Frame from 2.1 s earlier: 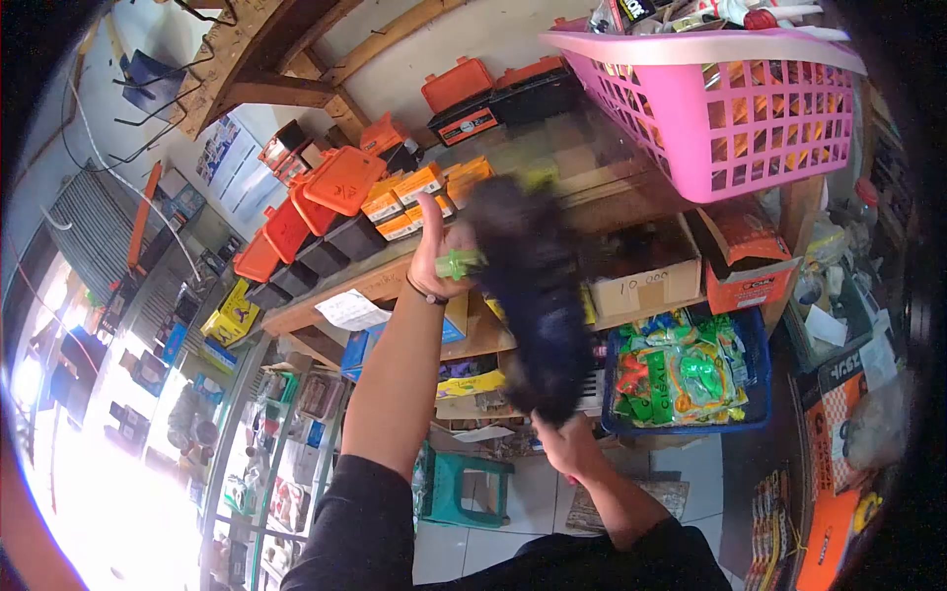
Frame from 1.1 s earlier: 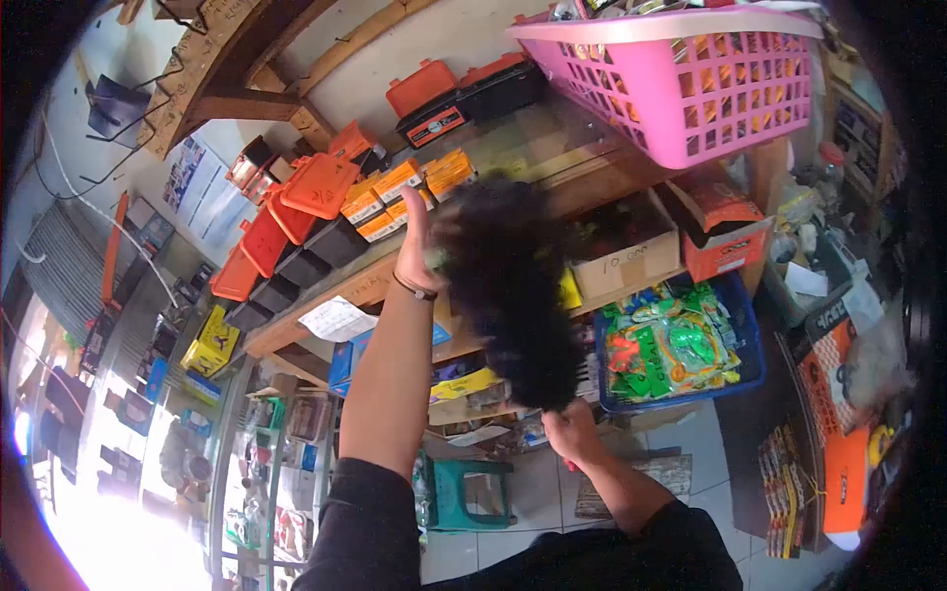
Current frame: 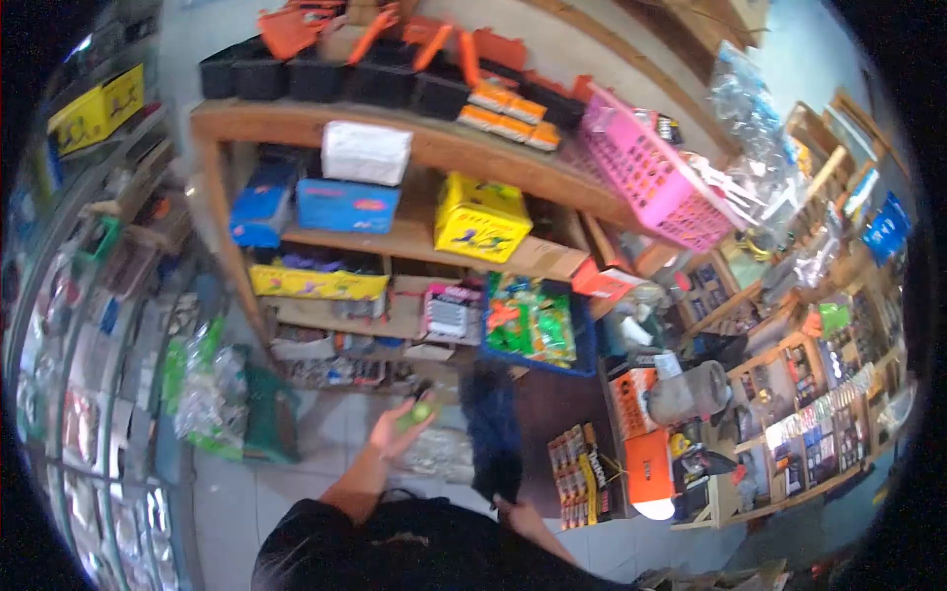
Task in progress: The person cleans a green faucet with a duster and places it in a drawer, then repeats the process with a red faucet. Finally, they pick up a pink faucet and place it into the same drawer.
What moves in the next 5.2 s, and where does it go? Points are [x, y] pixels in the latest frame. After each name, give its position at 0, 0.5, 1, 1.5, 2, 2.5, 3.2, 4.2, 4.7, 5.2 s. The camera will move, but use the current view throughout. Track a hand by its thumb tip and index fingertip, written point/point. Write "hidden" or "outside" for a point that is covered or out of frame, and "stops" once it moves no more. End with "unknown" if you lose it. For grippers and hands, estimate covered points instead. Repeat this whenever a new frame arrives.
black feather duster with pink handle: [493, 440] [401, 422] [493, 485] [506, 529] [521, 539] [497, 490] [489, 427] [415, 460] [407, 435] [437, 400]
translucent green faucet: [419, 414] [336, 437] [445, 481] [487, 490] [527, 496] [487, 462] [428, 405] [393, 407] [378, 382] [372, 388]
left hand: [408, 401]/[422, 398] [326, 433]/[329, 414] [438, 479]/[436, 450] [479, 513]/[495, 503] [506, 488]/[549, 478] [474, 446]/[514, 440] [386, 380]/[429, 386] [362, 380]/[422, 370] [341, 359]/[399, 354] [326, 363]/[370, 361]
right hand: [493, 498]/[496, 513] [438, 489]/[453, 500] [518, 541]/[532, 552] [542, 571]/[550, 577] [567, 571]/[561, 564] [539, 549]/[540, 542] [496, 511]/[501, 510] [485, 501]/[483, 491] [469, 479]/[475, 474] [466, 486]/[472, 483]

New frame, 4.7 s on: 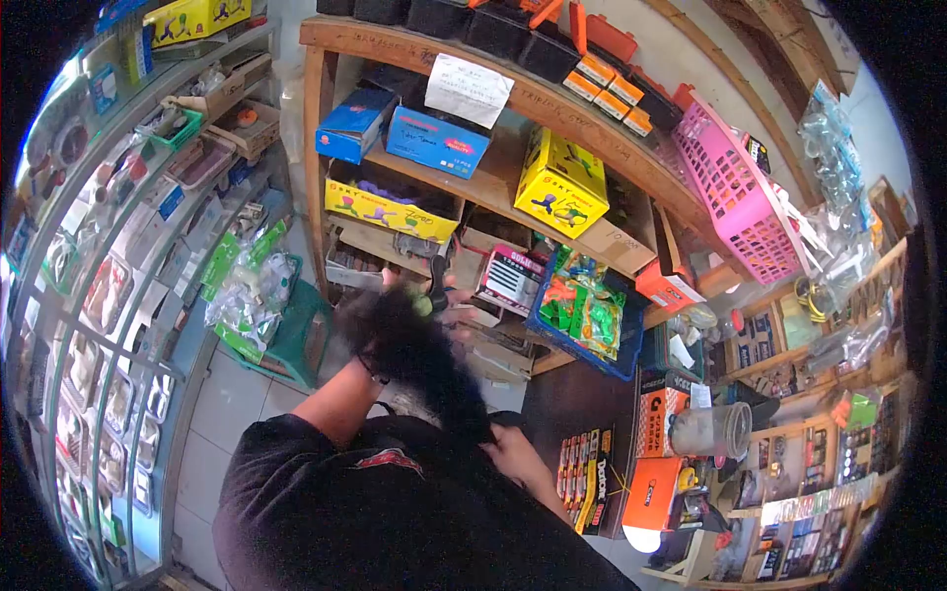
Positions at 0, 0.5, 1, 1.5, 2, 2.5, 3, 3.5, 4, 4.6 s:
black feather duster with pink handle: [434, 374] [474, 348] [461, 348] [435, 364] [404, 393] [402, 395] [420, 382] [453, 363] [471, 346] [441, 363]
translucent green faucet: [425, 301] [416, 309] [386, 320] [393, 322] [401, 324] [398, 327] [397, 329] [396, 332] [391, 332] [390, 326]
left hand: [395, 268]/[454, 279] [378, 274]/[423, 279] [344, 282]/[386, 290] [356, 284]/[423, 283] [358, 292]/[428, 294] [357, 289]/[425, 291] [366, 287]/[429, 285] [357, 298]/[405, 304] [349, 298]/[404, 301] [363, 288]/[417, 296]
right hand: [480, 437]/[487, 435] [474, 444]/[481, 443] [465, 444]/[470, 436] [467, 449]/[472, 440] [463, 457]/[466, 448] [463, 452]/[469, 443] [467, 452]/[474, 446] [469, 450]/[476, 445] [467, 439]/[471, 446] [465, 443]/[477, 447]

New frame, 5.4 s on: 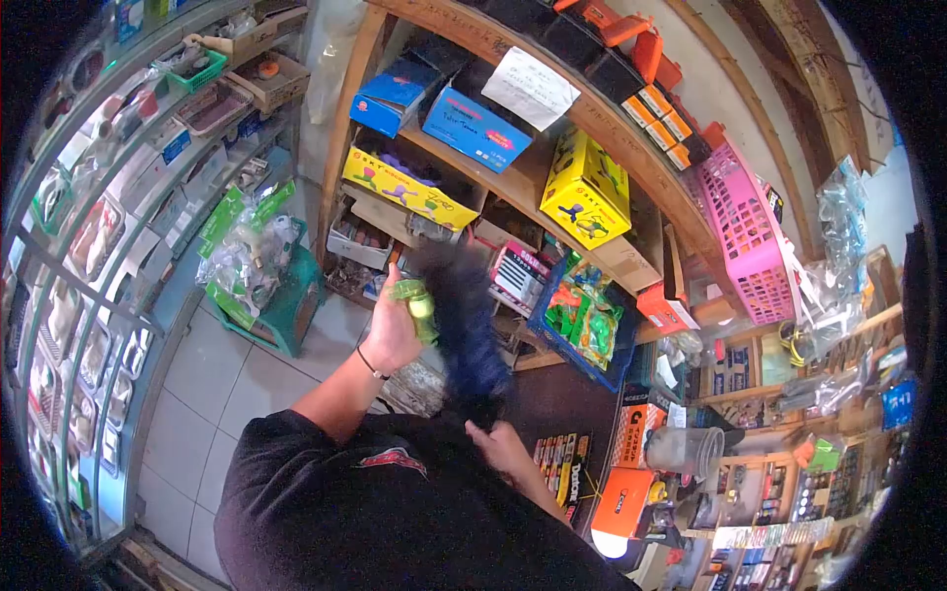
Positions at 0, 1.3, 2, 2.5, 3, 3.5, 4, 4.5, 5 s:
black feather duster with pink handle: [466, 340] [514, 379] [470, 357] [526, 372] [542, 369] [568, 375] [540, 384] [512, 305] [450, 299]
translucent green faucet: [419, 306] [482, 313] hidden hidden [566, 378] [562, 372] [525, 316] [483, 256] hidden
left hand: [383, 269]/[438, 269] [459, 275]/[504, 279] [470, 272]/[520, 284] [528, 307]/[570, 309] [569, 355]/[584, 337] [546, 342]/[579, 338] [581, 317]/[614, 329] [470, 227]/[515, 227] [426, 202]/[464, 203]
right hand: [473, 433]/[477, 433] [494, 452]/[493, 450] [499, 432]/[500, 431] [541, 448]/[539, 433] [544, 455]/[537, 443] [567, 451]/[562, 437] [565, 449]/[564, 447] [530, 375]/[530, 382] [493, 355]/[501, 369]

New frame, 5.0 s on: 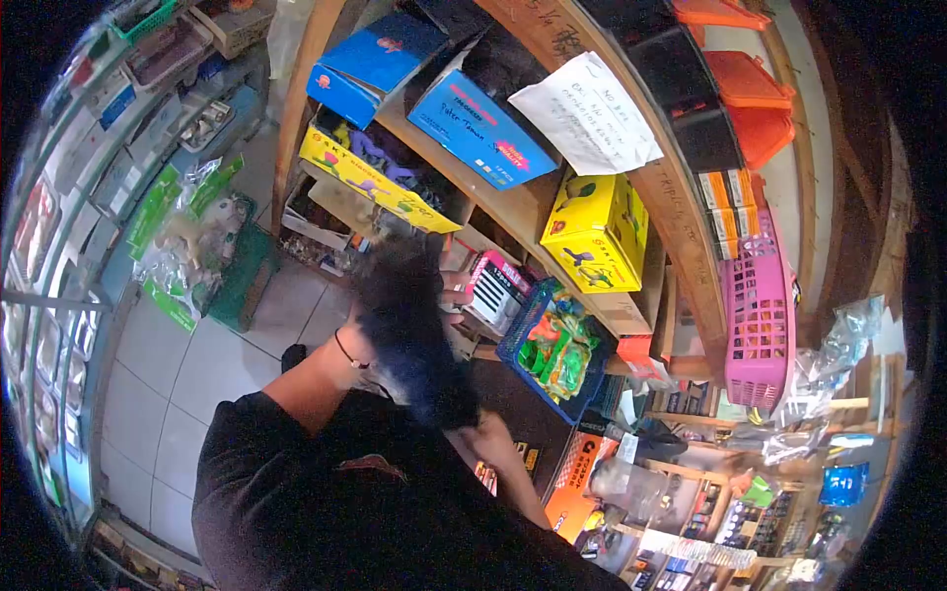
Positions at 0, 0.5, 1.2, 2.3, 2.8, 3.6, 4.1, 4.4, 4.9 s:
black feather duster with pink handle: [416, 340] [441, 358] [491, 329] [434, 372] [448, 363] [468, 335] [492, 337] [448, 355] [465, 353]
translucent green faucet: hidden hidden [522, 344] hidden hidden [490, 332] stops
left hand: [399, 252]/[452, 259] [468, 268]/[540, 280] [504, 293]/[559, 300] [481, 300]/[551, 313] [478, 290]/[545, 303] [481, 284]/[540, 289] [482, 291]/[525, 283] [460, 284]/[522, 287] [465, 290]/[512, 290]
right hand: [457, 418]/[464, 427] [488, 422]/[490, 419] [493, 425]/[492, 418] [491, 431]/[487, 420] [491, 431]/[488, 422] [475, 424]/[475, 414] [486, 434]/[483, 423] stops

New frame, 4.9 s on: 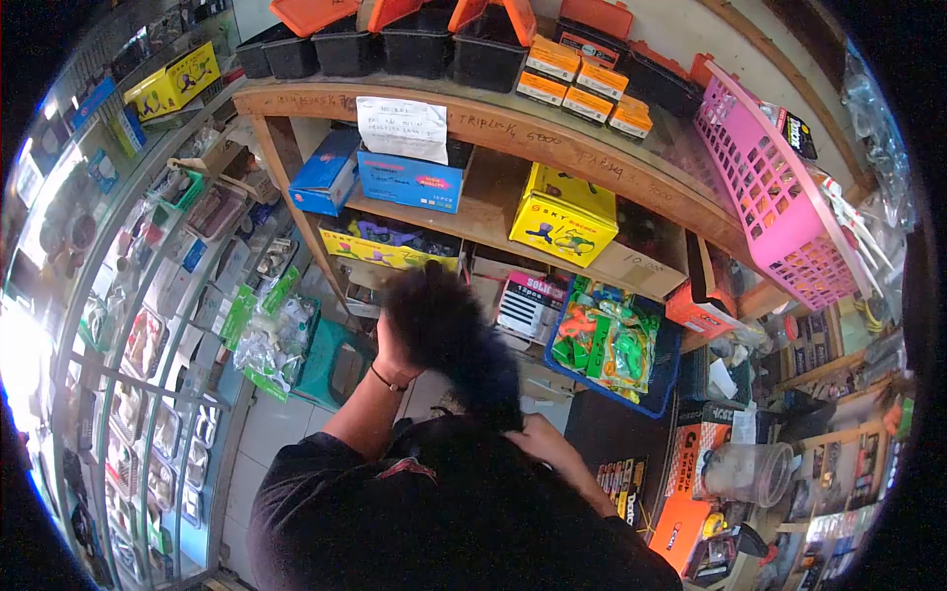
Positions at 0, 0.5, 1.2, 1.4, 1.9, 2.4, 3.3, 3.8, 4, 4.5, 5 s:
black feather duster with pink handle: [466, 355] [486, 334] [473, 352] [452, 376] [457, 367] [483, 348] [437, 380] [450, 367] [485, 348] [525, 315] [599, 217]
translucent green faucet: [418, 314] [418, 316] hidden hidden hidden [427, 311] [430, 305] [422, 306] [419, 306] [453, 329] [421, 385]
left hand: [383, 281]/[439, 274] [380, 279]/[437, 267] [387, 278]/[457, 275] [395, 276]/[463, 277] [400, 274]/[467, 267] [402, 277]/[454, 270] [388, 279]/[453, 273] [392, 269]/[452, 262] [386, 270]/[438, 261] [438, 293]/[474, 307] [410, 364]/[434, 372]
right hand: [503, 432]/[507, 425] [505, 430]/[509, 422] [512, 432]/[513, 421] [516, 434]/[515, 425] [517, 433]/[517, 423] [510, 434]/[513, 424] [503, 434]/[506, 431] [502, 435]/[506, 428] [508, 431]/[512, 429] [533, 404]/[536, 411] [597, 217]/[603, 202]

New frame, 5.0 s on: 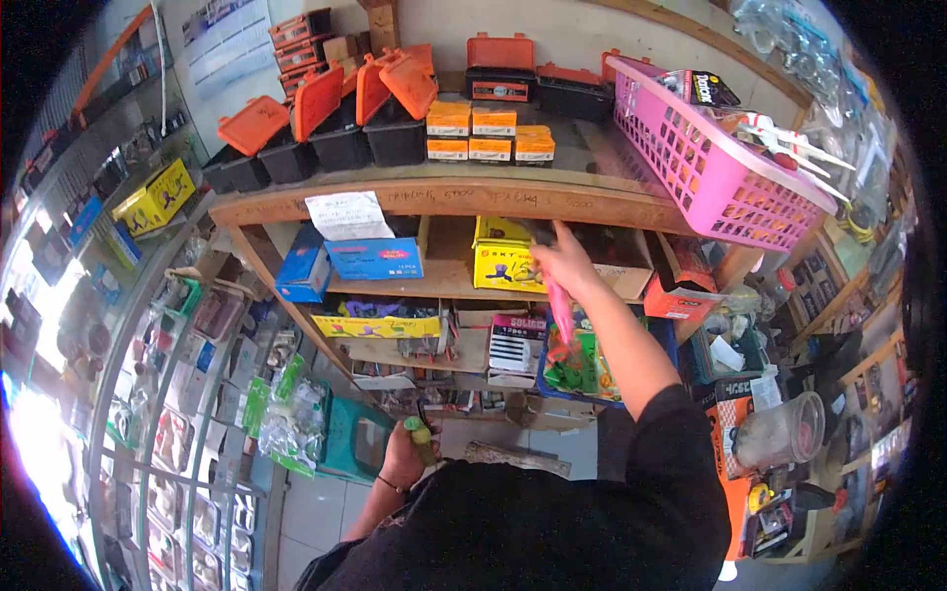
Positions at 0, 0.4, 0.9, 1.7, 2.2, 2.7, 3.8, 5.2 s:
black feather duster with pink handle: [545, 244] [520, 238] [523, 248] stops
translucent green faucet: [420, 434] [410, 451] [532, 419] [654, 387] [650, 389] [666, 365] hidden hidden
brown cardboard drawer box of faucets: [616, 266] [616, 266] [616, 266] [616, 266] [611, 264] [617, 283] [608, 314] [621, 282]
left hand: [406, 418]/[429, 420] [397, 440]/[413, 439] [512, 416]/[520, 398] [631, 309]/[632, 297] [592, 293]/[600, 284] [596, 336]/[606, 326] [598, 367]/[612, 361] [605, 334]/[613, 320]
right hand: [534, 245]/[541, 230] [504, 255]/[510, 222] [563, 419]/[553, 383] [645, 404]/[649, 371] [667, 389]/[639, 370] [681, 371]/[654, 347] [581, 251]/[588, 227] [605, 356]/[615, 333]

